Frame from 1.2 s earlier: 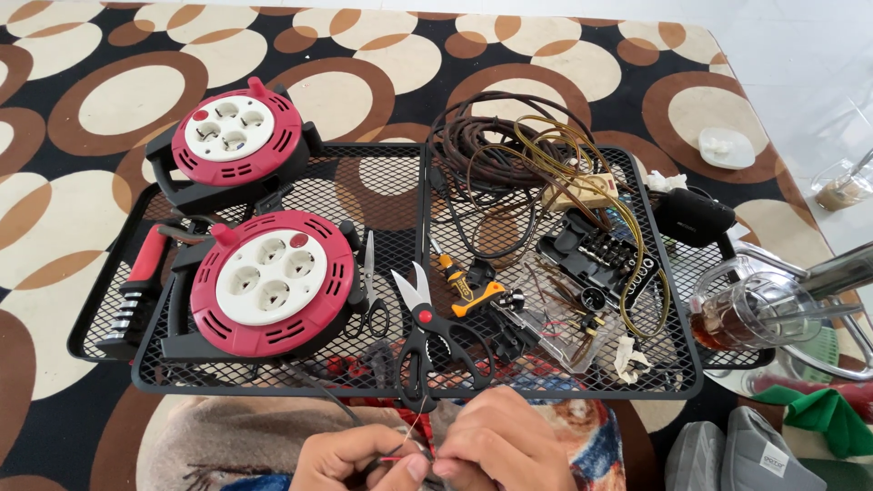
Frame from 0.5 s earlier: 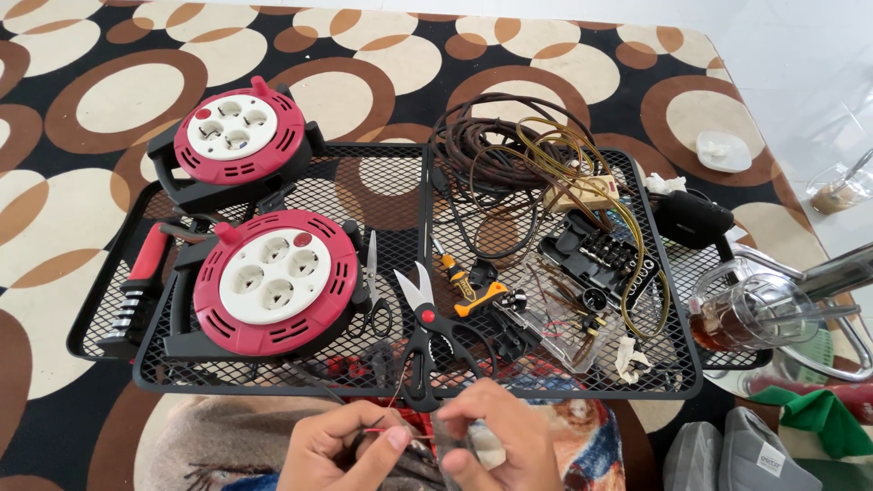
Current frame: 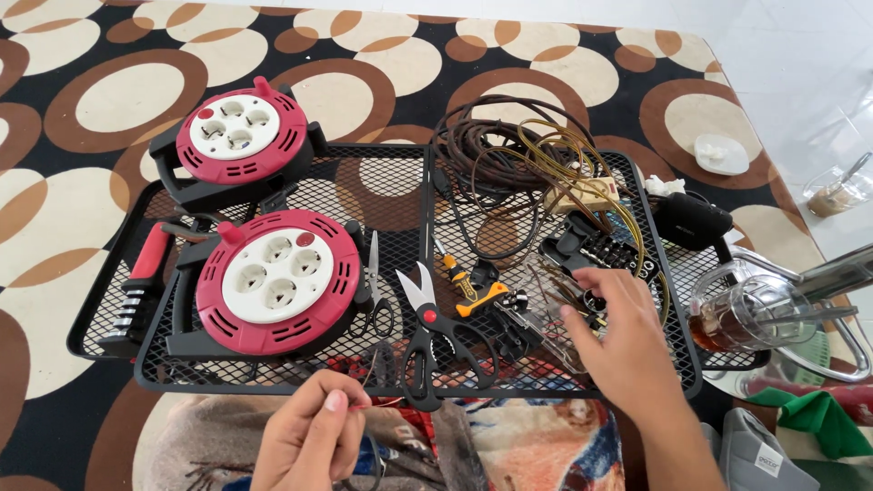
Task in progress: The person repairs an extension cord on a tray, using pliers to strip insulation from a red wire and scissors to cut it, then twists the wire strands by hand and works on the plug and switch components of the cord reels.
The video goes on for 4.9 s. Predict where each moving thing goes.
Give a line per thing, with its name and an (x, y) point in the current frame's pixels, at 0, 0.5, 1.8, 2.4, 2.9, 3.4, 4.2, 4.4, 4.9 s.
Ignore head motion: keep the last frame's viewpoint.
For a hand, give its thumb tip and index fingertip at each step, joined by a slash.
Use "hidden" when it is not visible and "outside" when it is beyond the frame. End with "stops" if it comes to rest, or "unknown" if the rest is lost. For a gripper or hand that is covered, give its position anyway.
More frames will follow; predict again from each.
cord with stripped red wire ends: (363, 406) (380, 415) hidden hidden hidden hidden hidden hidden hidden
black plug insert with metal terminals: (516, 300) (517, 299) (438, 441) (431, 441) (428, 440) (427, 437) (428, 441) (428, 438) (427, 430)
left hand: (338, 393)/(362, 407) (365, 406)/(374, 418) (406, 441)/(401, 456) (410, 443)/(403, 421) (404, 436)/(406, 426) (402, 437)/(400, 424) (400, 434)/(397, 420) (403, 437)/(402, 421) (404, 442)/(410, 415)
right hand: (564, 311)/(577, 279) (513, 315)/(521, 284) (452, 468)/(437, 405) (451, 465)/(433, 395) (439, 469)/(427, 398) (445, 462)/(424, 390) (445, 465)/(431, 389) (443, 464)/(431, 387) (448, 450)/(430, 383)

